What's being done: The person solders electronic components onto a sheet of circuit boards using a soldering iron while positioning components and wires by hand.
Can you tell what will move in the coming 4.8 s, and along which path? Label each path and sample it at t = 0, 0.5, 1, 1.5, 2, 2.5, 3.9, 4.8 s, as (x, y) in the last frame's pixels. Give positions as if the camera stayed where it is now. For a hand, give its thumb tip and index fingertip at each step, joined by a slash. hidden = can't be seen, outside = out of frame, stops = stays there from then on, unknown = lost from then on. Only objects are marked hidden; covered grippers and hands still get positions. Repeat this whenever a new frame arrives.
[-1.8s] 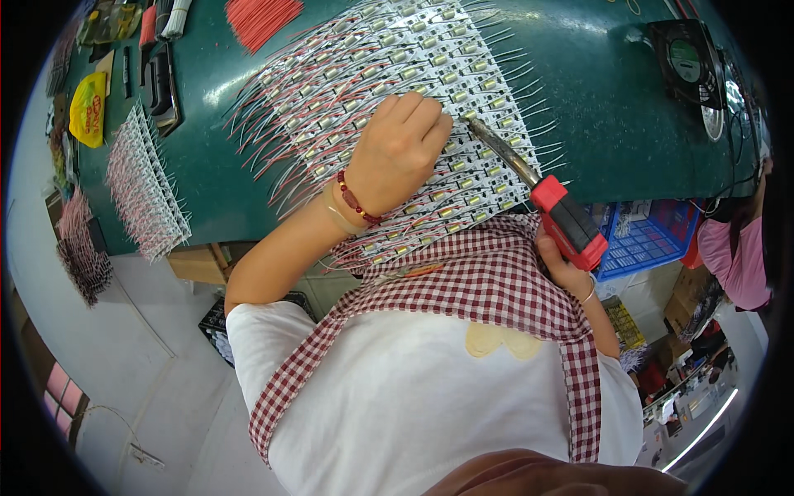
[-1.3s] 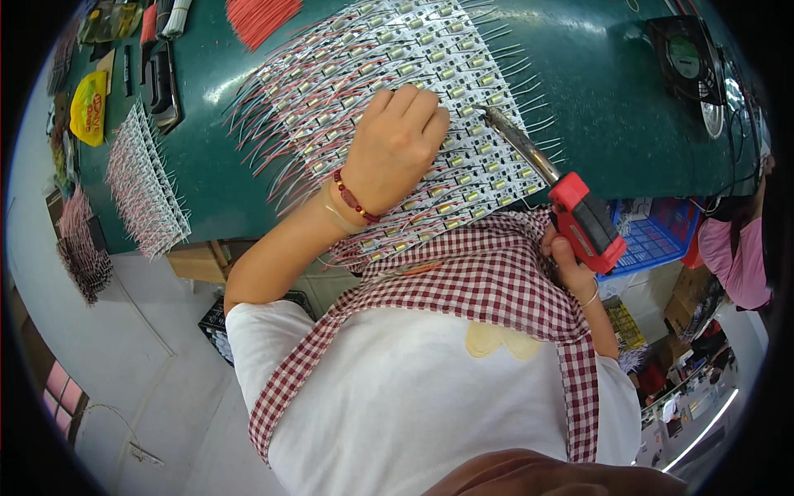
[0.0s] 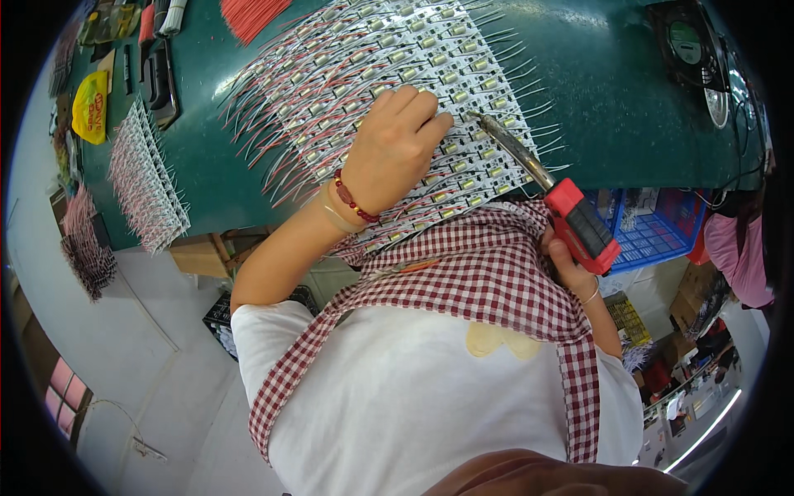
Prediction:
red and black soldering gun: (573, 218) (583, 224) (573, 231) (570, 232) (567, 231) (581, 234) (569, 243) (579, 247)
left hand: (430, 130)/(447, 122) (442, 138)/(453, 129) (439, 156)/(453, 142) (443, 151)/(458, 143) (445, 151)/(456, 143) (415, 152)/(432, 140) (447, 165)/(463, 156) (448, 165)/(461, 153)
right hand: (540, 242)/(543, 228) (549, 251)/(550, 236) (545, 257)/(546, 242) (544, 257)/(548, 242) (541, 255)/(546, 241) (550, 256)/(553, 243) (546, 265)/(551, 248) (550, 268)/(552, 259)

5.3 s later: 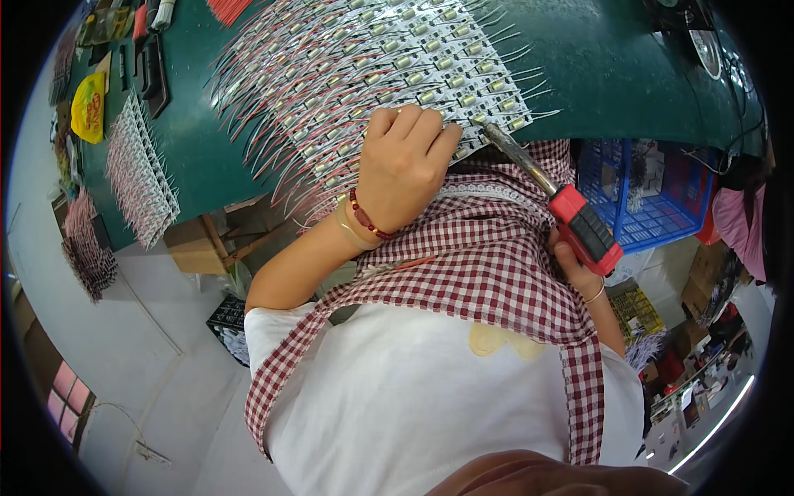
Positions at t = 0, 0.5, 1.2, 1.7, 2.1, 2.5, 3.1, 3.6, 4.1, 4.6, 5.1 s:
red and black soldering gun: (577, 222) (577, 222) (576, 218) (580, 215) (579, 214) (584, 223) (578, 225) (584, 219) (600, 203) (656, 126) (595, 26)
left hand: (443, 139)/(456, 132) (443, 139)/(457, 129) (440, 135)/(453, 127) (439, 134)/(453, 124) (437, 130)/(449, 121) (450, 136)/(451, 127) (448, 131)/(448, 126) (447, 128)/(445, 123) (437, 133)/(435, 128) (336, 349)/(383, 298) (296, 390)/(325, 371)
right hand: (549, 244)/(553, 230) (548, 247)/(550, 232) (550, 242)/(552, 229) (552, 238)/(554, 229) (551, 236)/(553, 229) (556, 244)/(558, 237) (552, 245)/(556, 234) (555, 242)/(557, 232) (573, 238)/(570, 201) (645, 155)/(621, 118) (603, 46)/(558, 31)

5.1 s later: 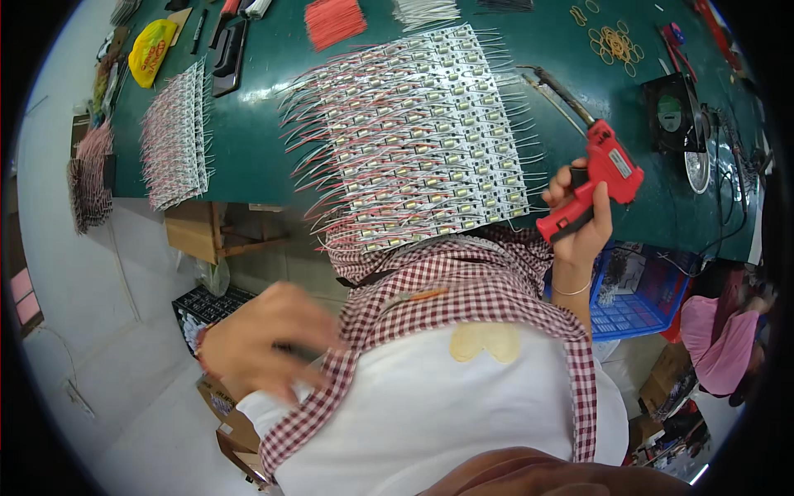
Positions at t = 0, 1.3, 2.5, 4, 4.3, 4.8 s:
red and black soldering gun: (608, 165) (599, 153) (641, 128) (534, 86) (531, 83) (537, 87)
small bunch of red wires: hidden hidden (408, 24) (491, 118) stops
left hand: (303, 387)/(329, 378) (350, 37)/(342, 33) (413, 28)/(418, 26) (486, 129)/(486, 128) (481, 128)/(480, 120) (475, 129)/(476, 122)
right hand: (608, 183)/(578, 163) (603, 170)/(576, 152) (629, 155)/(610, 122) (498, 125)/(511, 111) (498, 122)/(511, 101) (498, 125)/(509, 116)

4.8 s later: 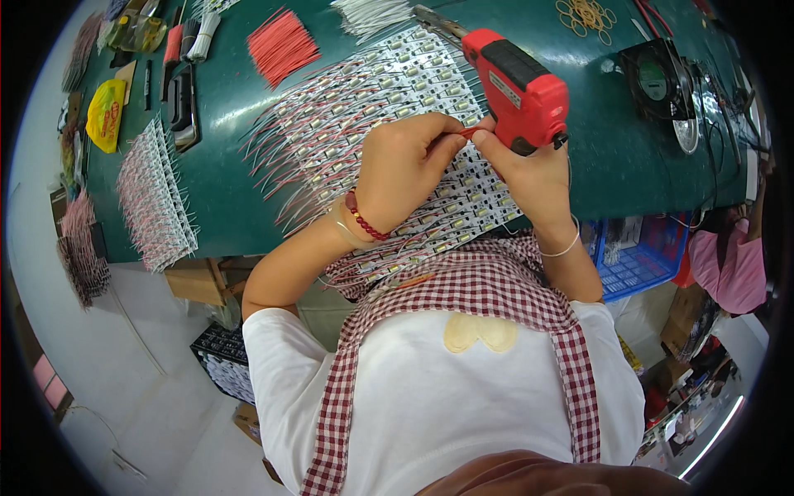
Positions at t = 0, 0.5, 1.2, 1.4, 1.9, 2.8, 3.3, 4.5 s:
red and black soldering gun: (512, 87) (528, 75) (499, 73) (494, 71) (488, 76) (506, 70) (511, 89) (506, 96)
small bunch of red wires: (468, 131) (450, 117) (387, 58) (385, 59) (384, 59) (384, 58) (393, 69) (394, 71)
left hand: (453, 143)/(453, 134) (434, 122)/(437, 112) (370, 65)/(378, 54) (368, 65)/(379, 55) (363, 59)/(382, 51) (367, 57)/(382, 49) (374, 74)/(391, 63) (378, 75)/(389, 65)
right hand: (477, 136)/(487, 122) (486, 125)/(494, 90) (483, 107)/(491, 117) (476, 106)/(485, 116) (469, 113)/(480, 120) (483, 105)/(493, 109) (492, 124)/(499, 134) (483, 133)/(494, 135)

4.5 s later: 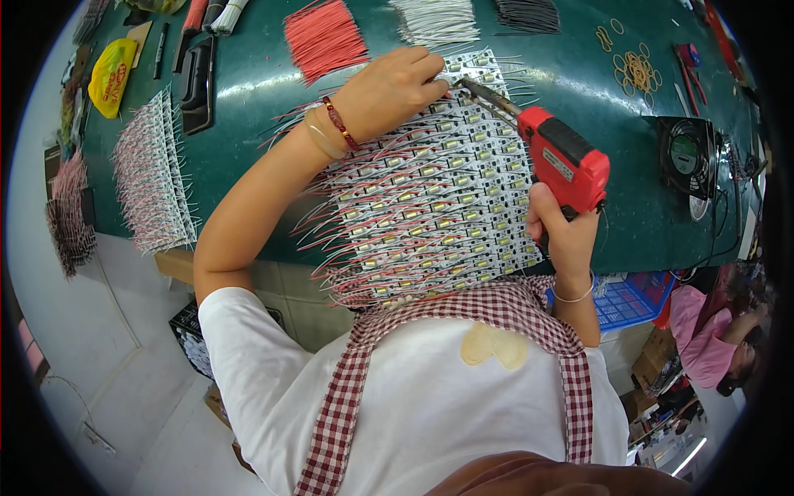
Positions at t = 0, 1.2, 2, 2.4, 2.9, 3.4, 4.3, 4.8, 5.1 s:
red and black soldering gun: (558, 153) (563, 176) (579, 182) (590, 196) (568, 202) (563, 205) (576, 230) (564, 227) (568, 229)
small bunch of red wires: (447, 94) (453, 110) (454, 112) (459, 116) (459, 128) (459, 128) (466, 145) stops
left hand: (429, 94)/(443, 87) (438, 111)/(449, 105) (440, 114)/(450, 105) (440, 119)/(454, 110) (443, 130)/(458, 122) (450, 133)/(452, 122) (447, 149)/(468, 141) (450, 149)/(462, 139) (455, 151)/(462, 139)
right hand: (530, 185)/(537, 187) (539, 206)/(539, 197) (548, 211)/(552, 214) (560, 224)/(559, 217) (538, 231)/(543, 231) (539, 230)/(537, 231) (548, 255)/(543, 262) (536, 252)/(536, 262) (542, 253)/(537, 249)

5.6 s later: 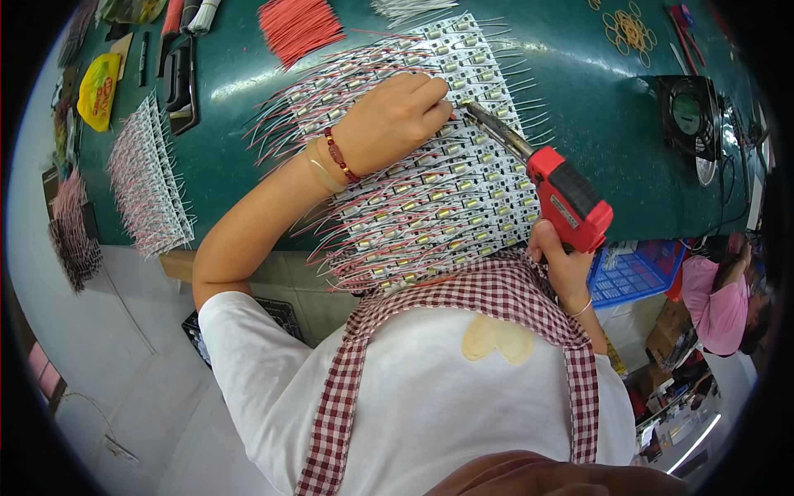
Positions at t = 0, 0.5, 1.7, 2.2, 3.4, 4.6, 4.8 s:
red and black soldering gun: (564, 193) (574, 197) (574, 220) (578, 231) (562, 239) (563, 254) (563, 252)
small bunch of red wires: (452, 117) (452, 116) (460, 129) (468, 142) (467, 151) (466, 163) (471, 165)
left hand: (437, 120)/(446, 109) (442, 122)/(444, 109) (445, 134)/(454, 126) (442, 148)/(470, 137) (449, 155)/(464, 145) (450, 165)/(460, 159) (450, 172)/(459, 161)
right hand: (541, 217)/(537, 235) (543, 224)/(543, 213) (543, 244)/(543, 220) (549, 256)/(551, 225) (532, 264)/(534, 248) (530, 278)/(532, 263) (531, 276)/(532, 263)

